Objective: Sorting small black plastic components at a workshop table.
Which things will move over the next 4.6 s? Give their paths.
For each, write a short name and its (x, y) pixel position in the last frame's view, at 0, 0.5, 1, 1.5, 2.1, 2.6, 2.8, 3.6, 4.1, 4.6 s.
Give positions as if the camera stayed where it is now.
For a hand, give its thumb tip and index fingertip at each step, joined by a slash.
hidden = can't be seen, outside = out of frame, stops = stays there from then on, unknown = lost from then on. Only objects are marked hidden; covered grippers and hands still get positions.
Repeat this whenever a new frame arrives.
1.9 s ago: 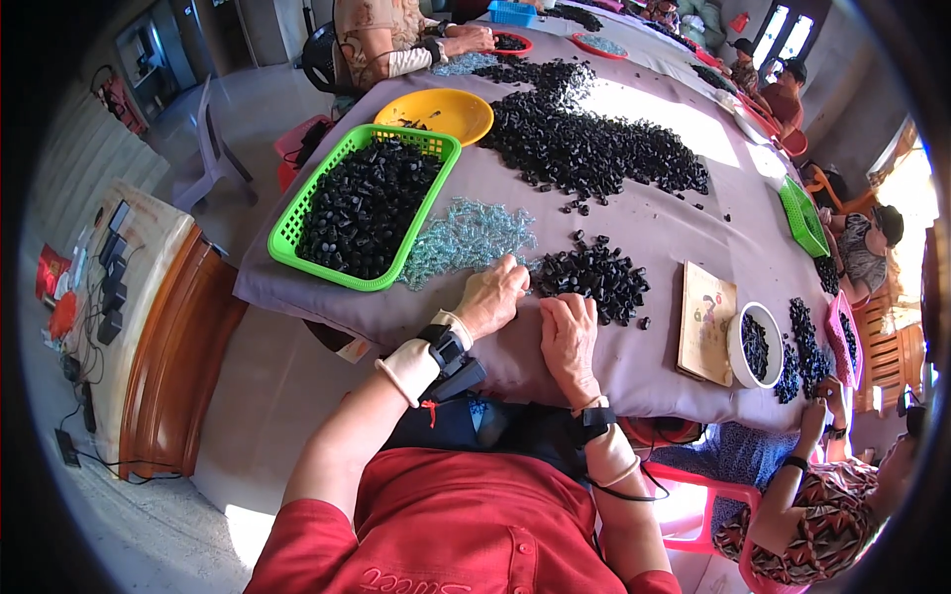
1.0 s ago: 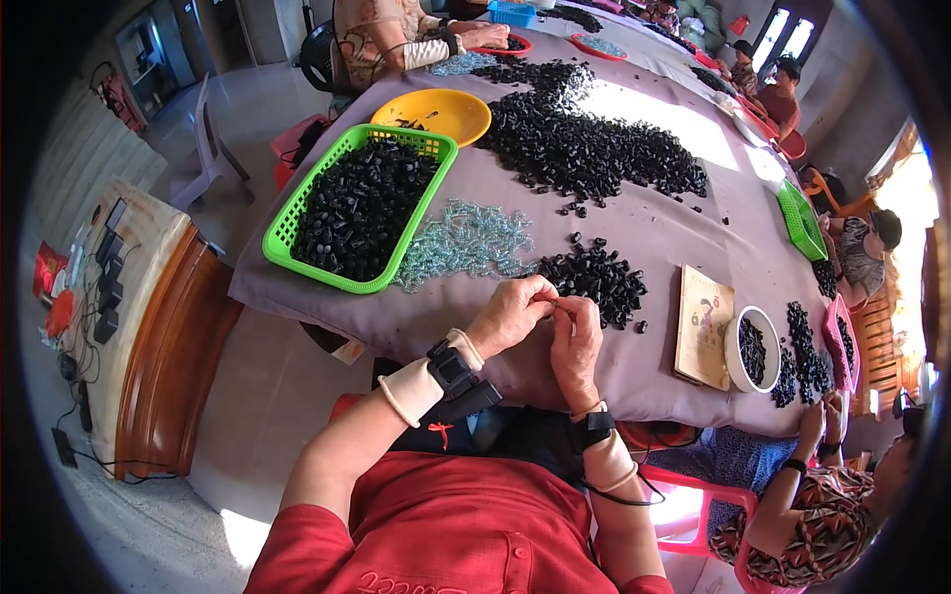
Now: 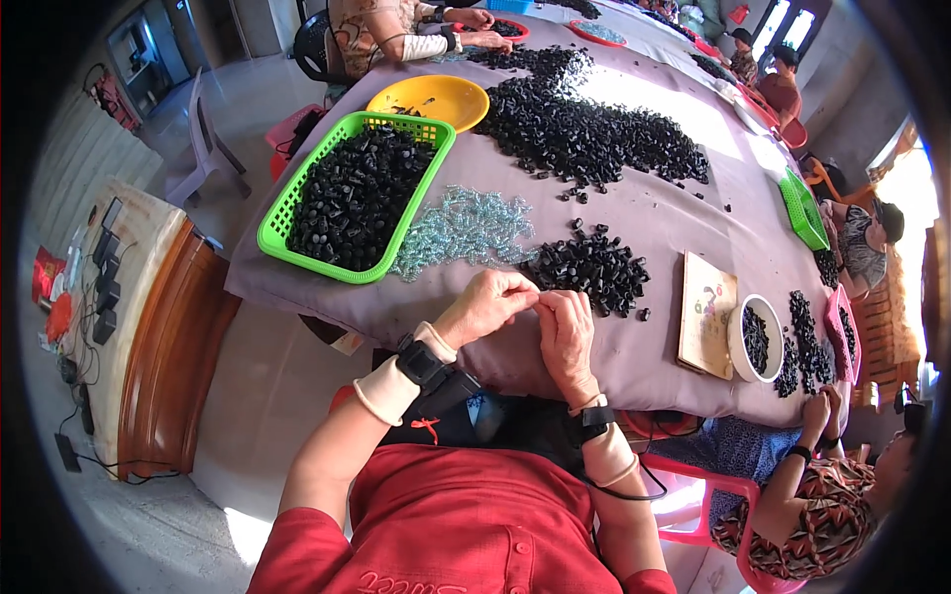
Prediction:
small black plastic shell: hidden hidden hidden (545, 295) (543, 293) (541, 294) (537, 292) (519, 289) stops
left hand: (533, 292)/(535, 297) (525, 273)/(529, 264) (538, 283)/(544, 274) (544, 300)/(553, 289) (539, 288)/(545, 279) (537, 299)/(541, 285) (533, 292)/(536, 283) (512, 285)/(519, 284) (501, 276)/(508, 270) (507, 283)/(512, 277)
right hand: (543, 307)/(545, 300) (574, 298)/(577, 295) (568, 298)/(571, 295) (557, 303)/(561, 299) (554, 305)/(556, 300) (550, 305)/(552, 300) (546, 306)/(548, 301) (524, 297)/(527, 292) (511, 309)/(515, 299) (529, 294)/(529, 295)

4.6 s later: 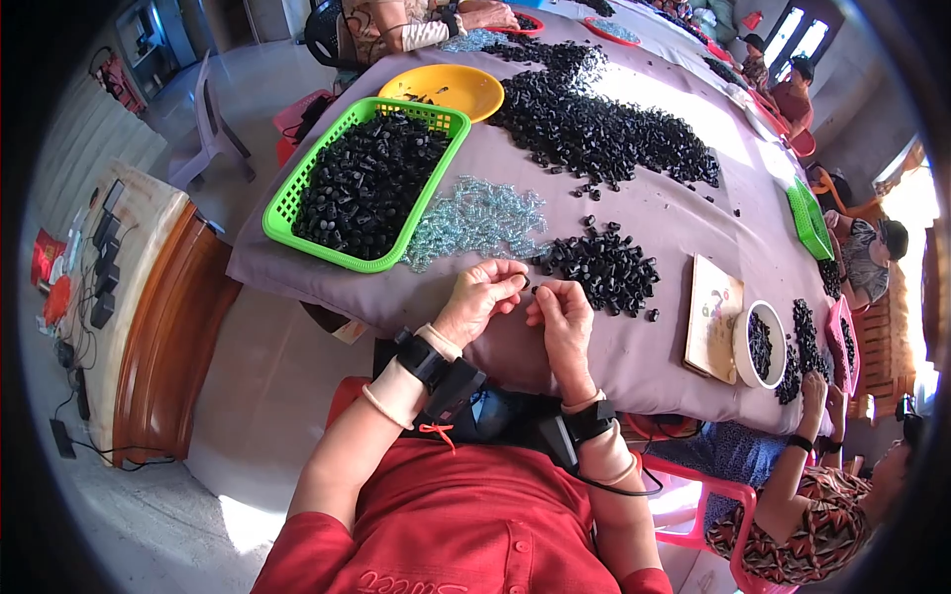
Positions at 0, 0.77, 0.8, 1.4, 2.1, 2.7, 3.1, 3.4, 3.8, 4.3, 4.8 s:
left hand: (520, 277)/(524, 271) (525, 277)/(530, 276) (525, 278)/(530, 277) (523, 289)/(531, 286) (524, 288)/(532, 286) (524, 293)/(531, 286) (526, 293)/(530, 286) (527, 297)/(531, 287) (524, 285)/(527, 276) (499, 241)/(497, 241) (527, 259)/(521, 255)
right hand: (541, 290)/(541, 291) (541, 289)/(542, 291) (540, 289)/(542, 291) (528, 300)/(537, 302) (532, 298)/(541, 305) (516, 307)/(523, 289) (517, 312)/(520, 288) (521, 308)/(522, 299) (526, 306)/(533, 284) (560, 293)/(554, 287) (570, 297)/(567, 293)

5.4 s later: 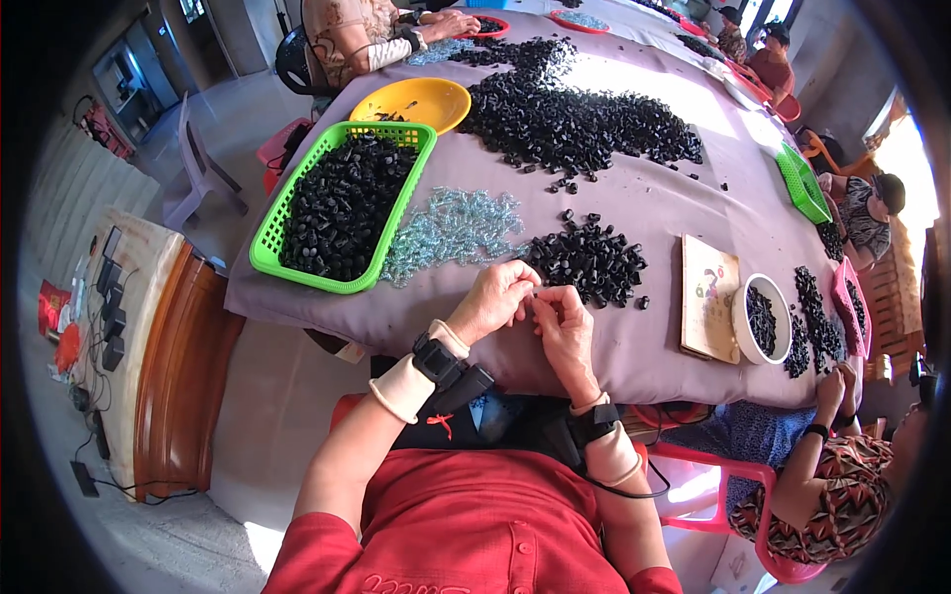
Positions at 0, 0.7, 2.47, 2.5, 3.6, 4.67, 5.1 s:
left hand: (533, 287)/(537, 289) (528, 292)/(529, 281) (511, 279)/(515, 282) (512, 279)/(516, 282) (523, 287)/(527, 286) stops

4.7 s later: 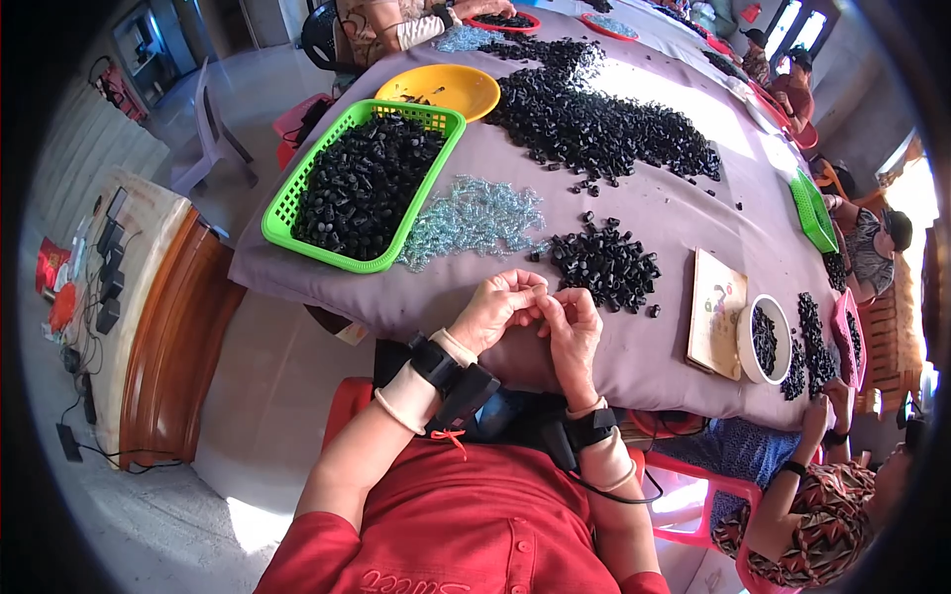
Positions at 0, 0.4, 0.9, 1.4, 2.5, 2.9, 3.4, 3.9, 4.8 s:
right hand: (544, 298)/(551, 301) (544, 298)/(549, 303) (548, 299)/(550, 303) (541, 300)/(547, 306) (536, 295)/(531, 288) (537, 295)/(534, 287) (532, 296)/(540, 291) (524, 306)/(529, 282) (526, 308)/(529, 300)

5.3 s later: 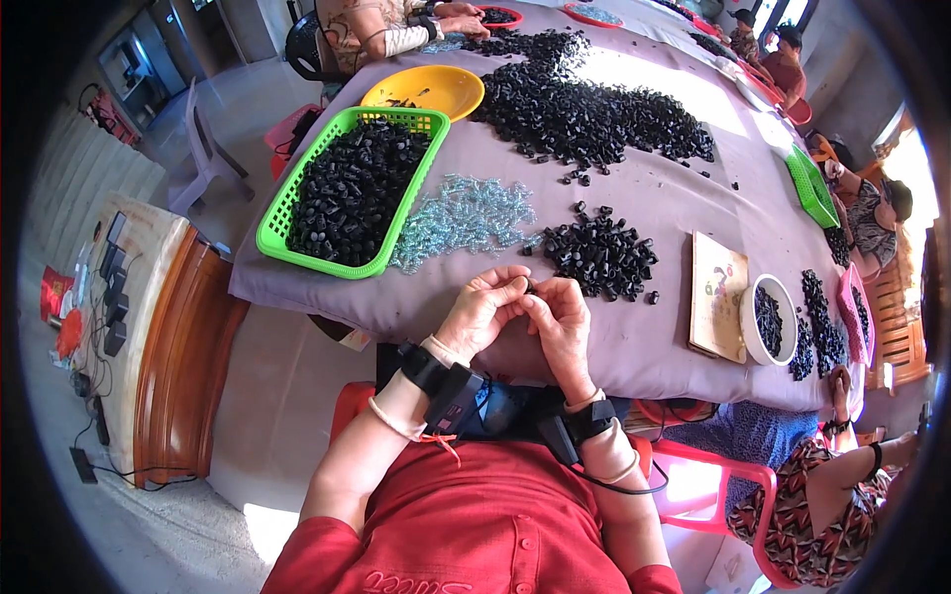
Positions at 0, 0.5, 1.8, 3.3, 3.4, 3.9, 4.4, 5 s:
right hand: (529, 296)/(539, 291) (535, 296)/(537, 296) (527, 300)/(527, 275) stops

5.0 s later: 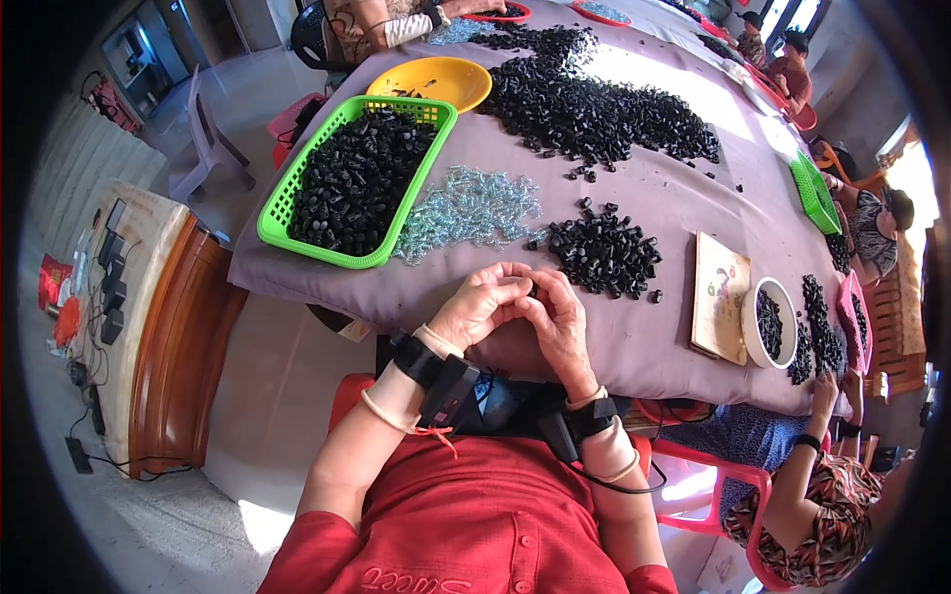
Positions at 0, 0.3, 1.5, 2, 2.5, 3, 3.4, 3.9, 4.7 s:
small black plastic shell: (532, 245) (532, 245) (532, 245) (532, 245) (532, 245) (532, 245) (536, 256) (541, 270) (540, 276)
left hand: (522, 281)/(529, 273) (523, 283)/(529, 274) (498, 244)/(497, 240) (498, 248)/(497, 239) (504, 262)/(503, 255) (507, 265)/(506, 261) (545, 249)/(551, 233) (542, 273)/(538, 265) (532, 265)/(534, 266)
right hand: (522, 300)/(529, 274) (522, 301)/(527, 280) (540, 287)/(539, 277) (535, 290)/(534, 280) (534, 287)/(534, 278) (538, 287)/(540, 283) (557, 284)/(559, 280) (559, 284)/(558, 281) (547, 286)/(548, 285)

